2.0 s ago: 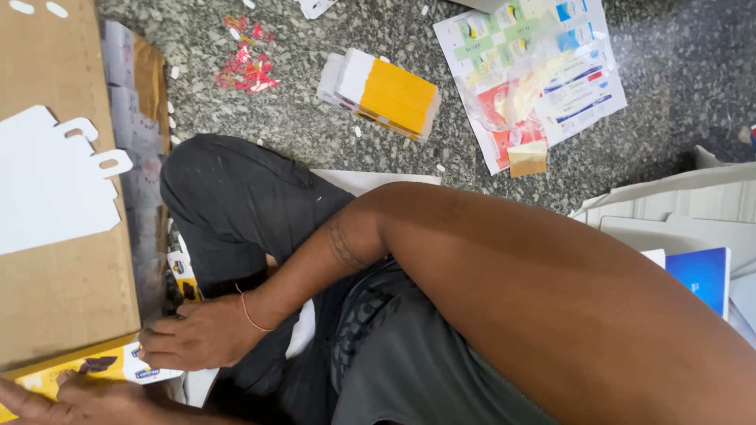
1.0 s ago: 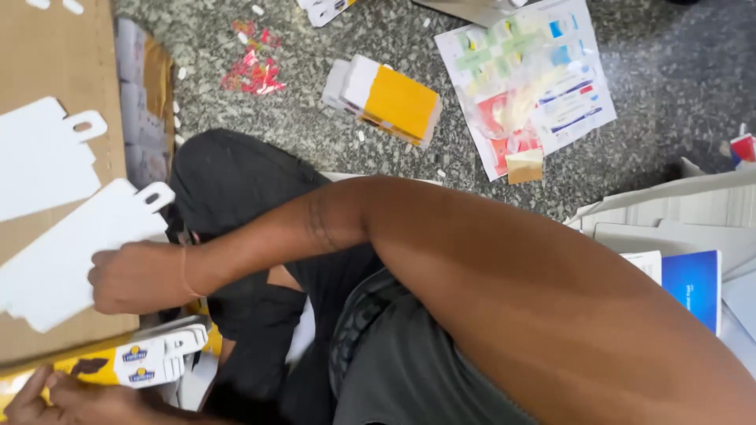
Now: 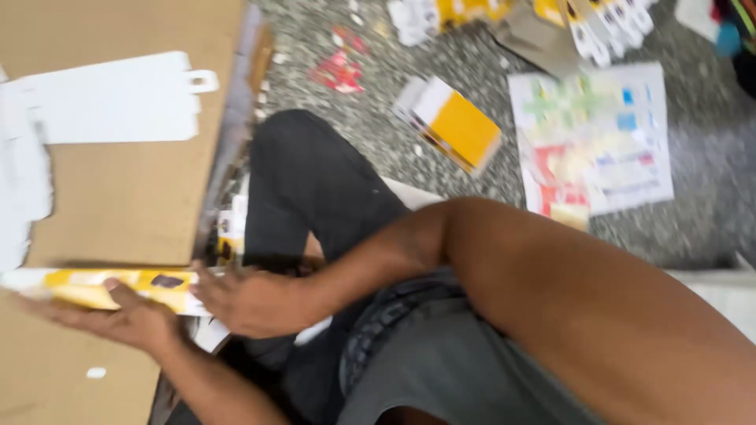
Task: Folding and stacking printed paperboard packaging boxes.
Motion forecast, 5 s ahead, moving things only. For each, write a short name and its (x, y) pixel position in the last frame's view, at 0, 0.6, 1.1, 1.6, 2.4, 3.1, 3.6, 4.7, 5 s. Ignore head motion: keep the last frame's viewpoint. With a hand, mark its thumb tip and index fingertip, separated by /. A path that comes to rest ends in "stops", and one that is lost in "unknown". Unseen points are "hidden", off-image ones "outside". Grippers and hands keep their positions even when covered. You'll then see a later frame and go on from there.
stack of folded yellow cartons: (118, 289) (122, 297) (127, 312) (90, 296) (111, 305) (124, 282) (83, 295) (124, 249) (127, 267)
white carton blank with hang tab: (112, 99) (120, 130) (150, 183) (136, 279) (75, 295) hidden hidden hidden hidden
left hand: (104, 285)/(41, 307) (113, 278)/(67, 277) (101, 297)/(93, 299) (108, 296)/(113, 288) (108, 283)/(29, 299) (114, 270)/(89, 252) (111, 283)/(80, 267) (145, 290)/(58, 285) (146, 296)/(94, 297)
right hand: (228, 312)/(194, 288) (180, 213)/(154, 171) (193, 220)/(191, 214) (159, 306)/(125, 275) (169, 318)/(128, 261) (165, 305)/(181, 265) (181, 294)/(130, 249) (134, 230)/(106, 205) (159, 282)/(97, 227)

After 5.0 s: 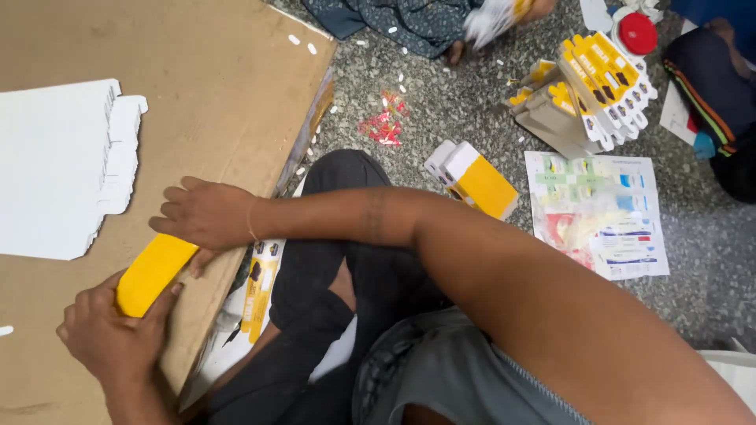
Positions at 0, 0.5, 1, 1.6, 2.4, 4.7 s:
stack of folded yellow cartons: (168, 262) (158, 242) (144, 288) (179, 269) (227, 343) outside
left hand: (174, 293)/(129, 288) (178, 264)/(130, 247) (149, 269)/(76, 285) (172, 259)/(124, 245) (195, 342)/(235, 297) outside
right hand: (196, 278)/(157, 221) (199, 242)/(167, 203) (204, 283)/(208, 284) (223, 291)/(210, 275) (270, 282)/(226, 278) outside

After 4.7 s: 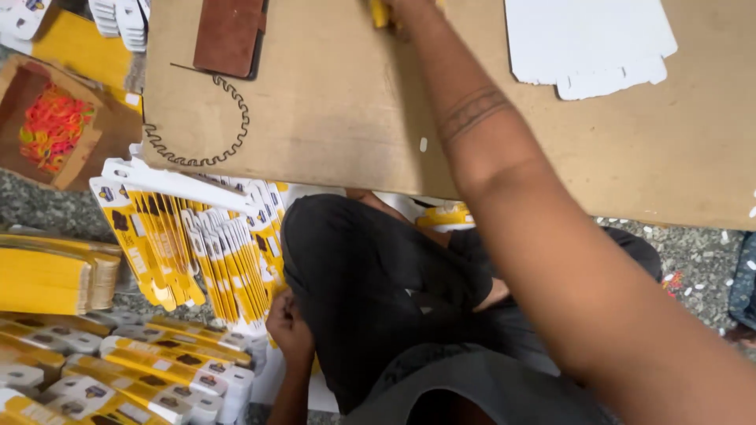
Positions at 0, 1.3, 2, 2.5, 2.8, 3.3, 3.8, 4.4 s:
stack of folded yellow cartons: (383, 12) (515, 113) (743, 295) (581, 347) (608, 325) (616, 312) stops
stack of flat white carton blanks: (579, 35) (579, 35) (579, 35) (579, 35) (579, 35) (579, 35) (579, 35) (557, 21)
left hand: (292, 304)/(294, 291) (420, 147)/(440, 68) (428, 167)/(427, 135) (451, 192)/(456, 171) (454, 179)/(457, 167) (455, 170)/(454, 166) (467, 87)/(469, 79) (497, 41)/outside
right hand: outside/(393, 2) (439, 152)/(467, 101) (646, 307)/(654, 299) (525, 319)/(518, 296) (535, 304)/(528, 278) (547, 305)/(540, 274) (651, 172)/(655, 180) (578, 36)/(584, 45)

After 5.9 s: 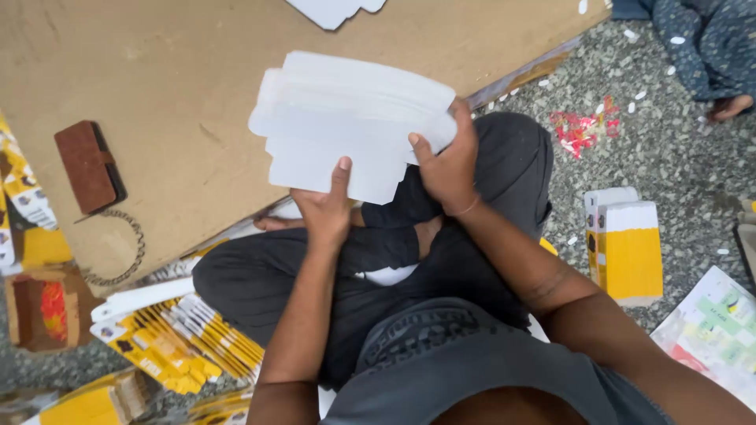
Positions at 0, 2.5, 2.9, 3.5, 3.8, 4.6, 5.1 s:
stack of flat white carton blanks: (348, 124) (561, 221) stops
stack of flat white carton blanks: (334, 9) (334, 9) (334, 9) (345, 9) (325, 63) (291, 260) (302, 248)
left hand: (343, 158)/(320, 141) (302, 214)/(309, 213) unknown
right hand: (413, 138)/(436, 98) (653, 90)/(678, 77) unknown

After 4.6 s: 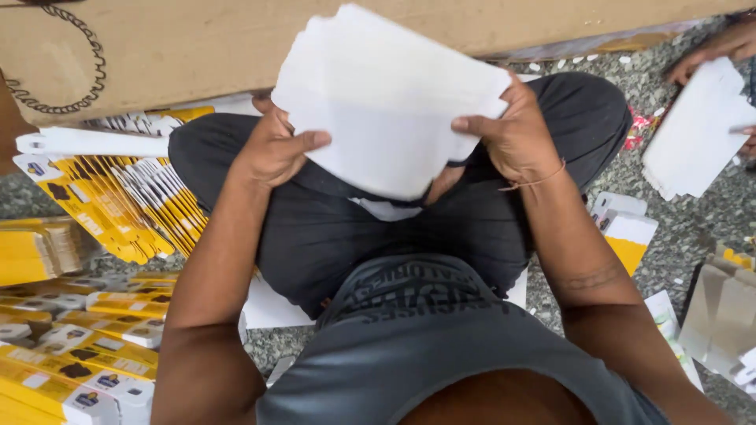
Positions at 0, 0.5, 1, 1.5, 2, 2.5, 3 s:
stack of flat white carton blanks: (384, 104) (393, 101) (368, 118) outside outside outside outside
left hand: (327, 139)/(325, 90) (325, 148)/(328, 101) (309, 137)/(318, 112) outside outside (259, 107)/(258, 94) (331, 150)/(332, 140)
right hand: (453, 126)/(472, 86) (455, 111)/(484, 77) (485, 74)/(515, 38) (466, 52)/(490, 36) (470, 70)/(493, 51) (592, 157)/(607, 144) (506, 224)/(498, 210)

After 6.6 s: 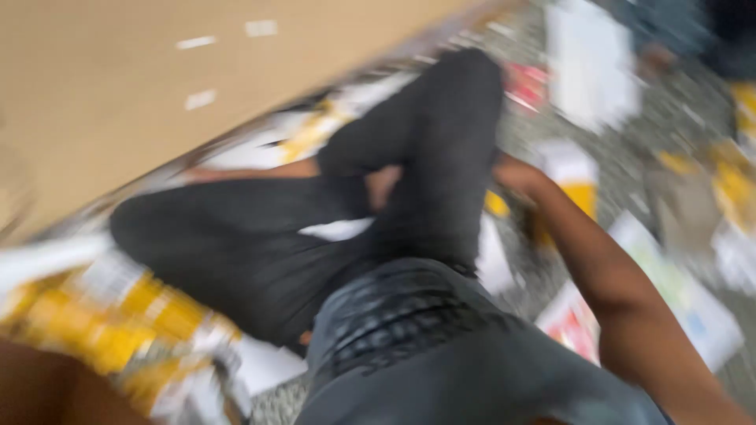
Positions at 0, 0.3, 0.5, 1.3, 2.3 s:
right hand: (476, 170)/(470, 153) (478, 180)/(472, 172) (463, 176)/(455, 168) (493, 173)/(477, 164) (468, 179)/(465, 165)

